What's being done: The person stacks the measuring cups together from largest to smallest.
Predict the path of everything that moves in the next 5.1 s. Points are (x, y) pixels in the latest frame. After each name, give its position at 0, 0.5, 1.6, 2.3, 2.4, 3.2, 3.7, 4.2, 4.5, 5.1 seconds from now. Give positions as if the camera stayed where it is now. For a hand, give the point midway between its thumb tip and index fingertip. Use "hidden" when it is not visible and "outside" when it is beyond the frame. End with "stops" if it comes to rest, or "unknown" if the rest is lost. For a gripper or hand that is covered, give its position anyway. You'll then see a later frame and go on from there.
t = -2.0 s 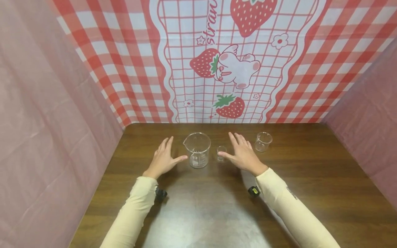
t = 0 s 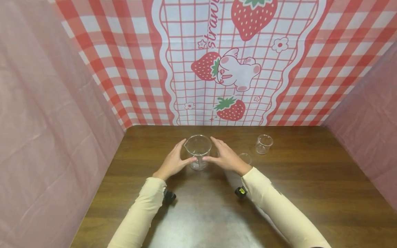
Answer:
large glass beaker: (198, 152) (199, 152) (198, 152) (199, 152) (200, 152) (203, 155) (209, 161) (214, 168) (216, 171) (216, 174)
left hand: (195, 148) (197, 148) (198, 149) (199, 149) (199, 149) (203, 152) (209, 158) (214, 165) (216, 170) (216, 172)
right hand: (211, 147) (208, 148) (206, 149) (208, 149) (208, 149) (211, 151) (217, 157) (222, 165) (224, 169) (225, 172)

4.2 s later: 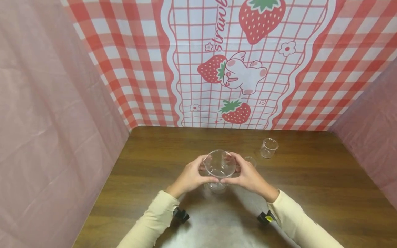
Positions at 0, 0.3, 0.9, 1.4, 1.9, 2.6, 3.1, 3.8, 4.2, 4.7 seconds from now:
large glass beaker: (218, 170) (221, 174) (220, 177) stops
left hand: (219, 168) (220, 172) stops
right hand: (227, 168) (229, 171) (229, 174) (228, 175) (229, 175) (234, 172) (240, 157) (255, 142) (259, 138) (264, 138)

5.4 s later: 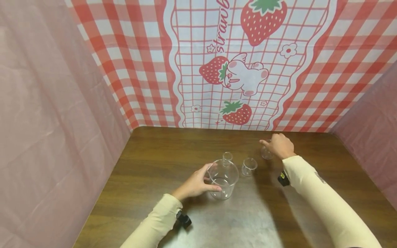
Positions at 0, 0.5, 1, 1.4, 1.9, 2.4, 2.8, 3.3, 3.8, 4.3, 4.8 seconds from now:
medium glass beaker: (269, 150) (269, 150) (268, 150) (268, 150) (268, 150) (270, 150) (268, 148) (265, 146) (263, 144) (260, 143) (258, 142)
right hand: (268, 143) (270, 144) (271, 143) (271, 147) (272, 146) (272, 147) (270, 144) (268, 140) (266, 139) (263, 137) (261, 137)

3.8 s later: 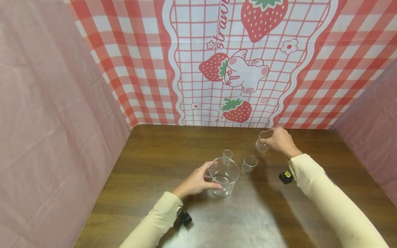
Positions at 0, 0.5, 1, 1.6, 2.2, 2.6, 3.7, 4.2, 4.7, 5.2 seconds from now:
medium glass beaker: (264, 141) (261, 140) (259, 139) (256, 139) (253, 139) (251, 140) (245, 142) (240, 144) (237, 148) (234, 151)
right hand: (267, 136) (263, 135) (261, 134) (258, 133) (255, 134) (253, 134) (247, 137) (243, 141) (241, 144) (237, 147)

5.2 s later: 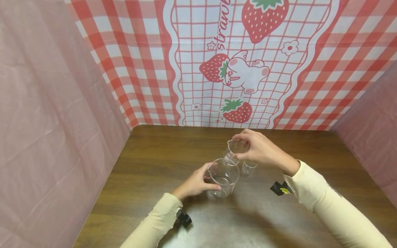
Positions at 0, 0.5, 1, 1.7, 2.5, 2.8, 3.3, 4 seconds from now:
medium glass beaker: (234, 152) (233, 156) (231, 160) (229, 165) (228, 168) (226, 170) (225, 174) (223, 177)
right hand: (237, 148) (235, 152) (232, 157) (231, 161) (230, 165) (229, 166) (227, 171) (225, 174)

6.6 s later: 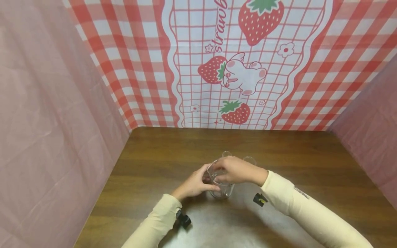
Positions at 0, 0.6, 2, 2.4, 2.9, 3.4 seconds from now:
right hand: (216, 175) (220, 169) (226, 161) (229, 159) (234, 155) (239, 153)

